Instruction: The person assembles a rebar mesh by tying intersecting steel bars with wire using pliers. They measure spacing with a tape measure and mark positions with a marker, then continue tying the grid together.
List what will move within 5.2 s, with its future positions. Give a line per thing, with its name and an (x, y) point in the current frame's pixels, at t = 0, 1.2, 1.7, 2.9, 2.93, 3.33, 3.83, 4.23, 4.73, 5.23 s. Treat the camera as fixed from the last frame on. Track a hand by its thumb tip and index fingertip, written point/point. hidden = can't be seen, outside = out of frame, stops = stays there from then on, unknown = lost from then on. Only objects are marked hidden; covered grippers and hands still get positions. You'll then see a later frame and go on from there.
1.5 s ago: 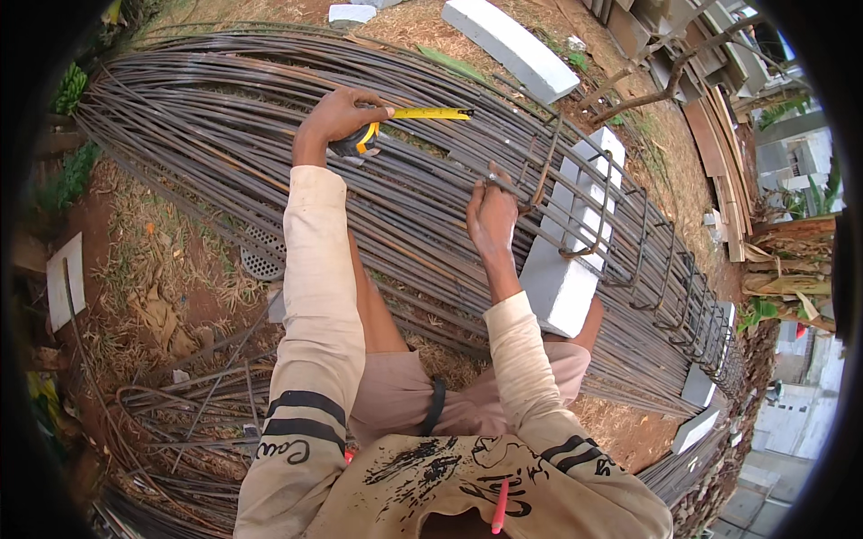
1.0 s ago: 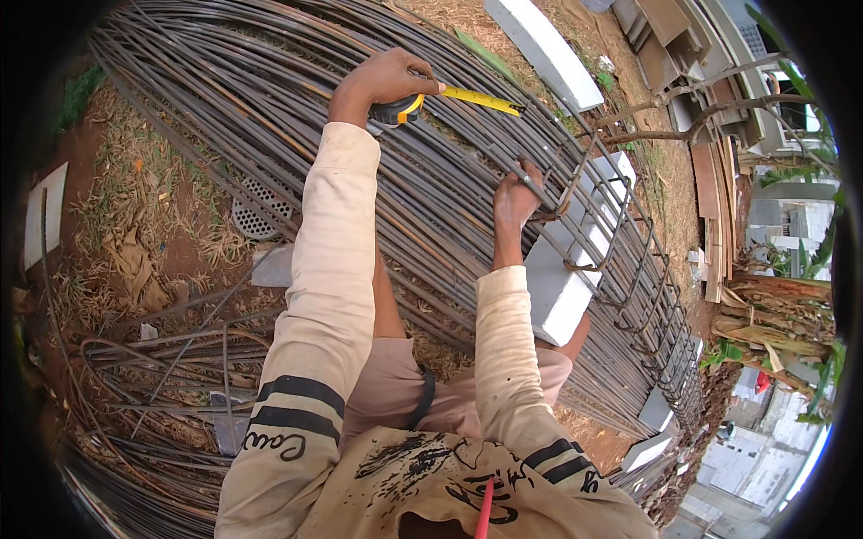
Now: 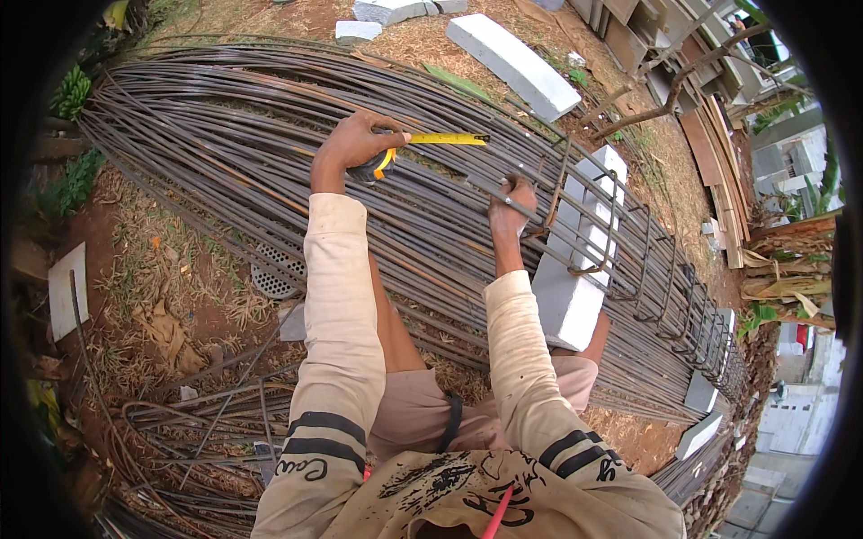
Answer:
yellow and black tape measure: (374, 163) (370, 167) (367, 169) (407, 145) (410, 142) (420, 126) (424, 121) (446, 119) (426, 135) (351, 182)
left hand: (411, 139)/(396, 135) (402, 142)/(391, 139) (400, 142)/(386, 141) (423, 132)/(408, 120) (427, 130)/(411, 119) (434, 117)/(416, 107) (438, 110)/(416, 103) (434, 110)/(423, 111) (411, 126)/(400, 127) (371, 154)/(354, 147)
right hand: (508, 181)/(511, 177) (513, 164)/(517, 159) (513, 162)/(516, 154) (463, 223)/(470, 207) (460, 232)/(465, 218) (431, 325)/(429, 312) (392, 376)/(385, 366) (381, 385)/(371, 377) (380, 385)/(369, 377) (362, 378)/(350, 370)

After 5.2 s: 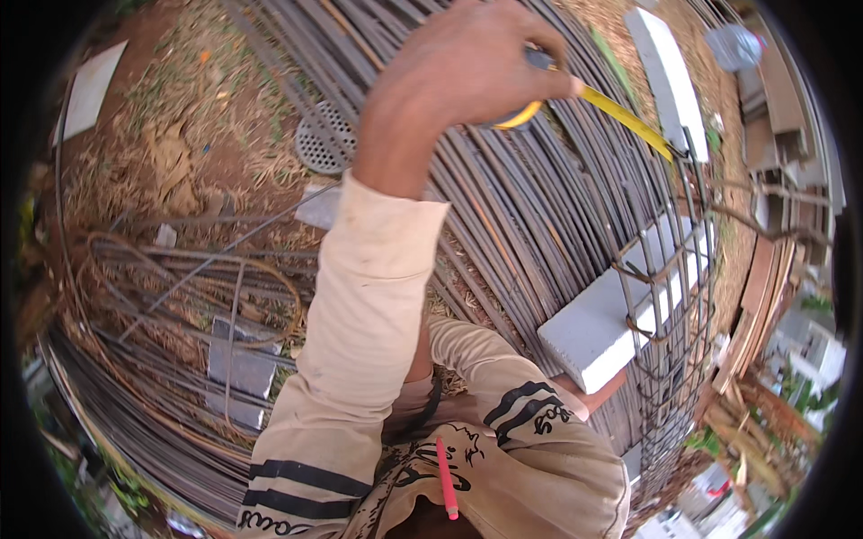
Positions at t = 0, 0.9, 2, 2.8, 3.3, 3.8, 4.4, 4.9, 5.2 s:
yellow and black tape measure: (519, 101) (501, 87) (506, 92) (513, 96) (511, 95) (530, 104) (534, 101) (533, 101) (521, 94)
left hand: (574, 92)/(546, 65) (567, 84)/(537, 63) (572, 88)/(545, 67) (579, 89)/(550, 72) (574, 92)/(545, 71) (581, 97)/(555, 76) (594, 104)/(567, 81) (593, 99)/(567, 77) (593, 75)/(561, 63)
right hand: (361, 297)/(353, 283) (393, 298)/(386, 279) (670, 158)/(667, 157) (672, 155)/(666, 155) (674, 156)/(669, 153) (671, 157)/(666, 153) (674, 156)/(673, 154) (700, 155)/(700, 152) (705, 147)/(706, 142)

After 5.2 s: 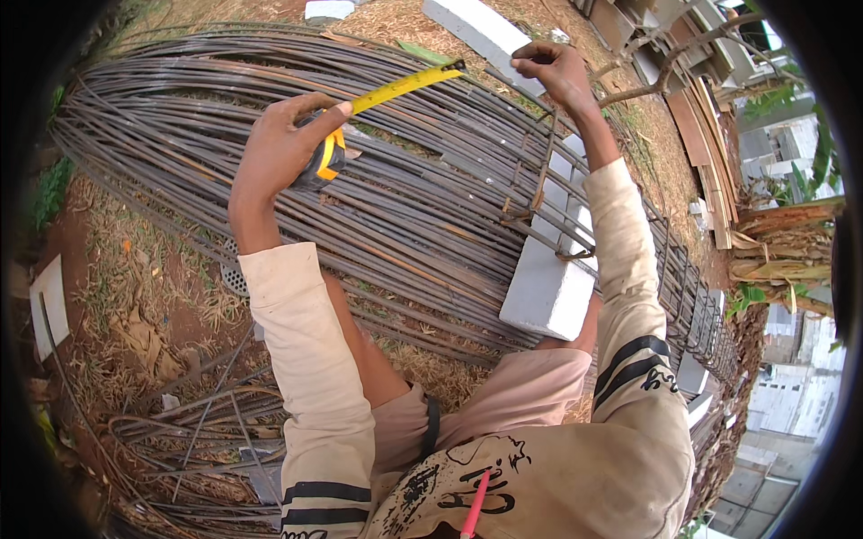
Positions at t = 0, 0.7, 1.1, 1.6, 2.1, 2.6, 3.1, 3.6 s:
yellow and black tape measure: (322, 158) (314, 141) (305, 189) (333, 233) (349, 292) (411, 300) stops
tied rebar cage: (654, 243) (654, 243) (654, 243) (654, 243) (654, 243) (654, 243) (643, 255) (640, 256)
left hand: (351, 107)/(338, 112) (350, 85)/(330, 91) (349, 178)/(328, 169) (355, 231)/(346, 218) (363, 288)/(367, 283) (517, 310)/(507, 299) (549, 153)/(524, 141) (563, 157)/(511, 159)
right hand: (520, 69)/(519, 64) (525, 309)/(547, 289) (506, 309)/(520, 297) (508, 309)/(519, 302) (507, 309)/(515, 303) (508, 311)/(516, 305) (530, 315)/(542, 304) (551, 306)/(576, 306)

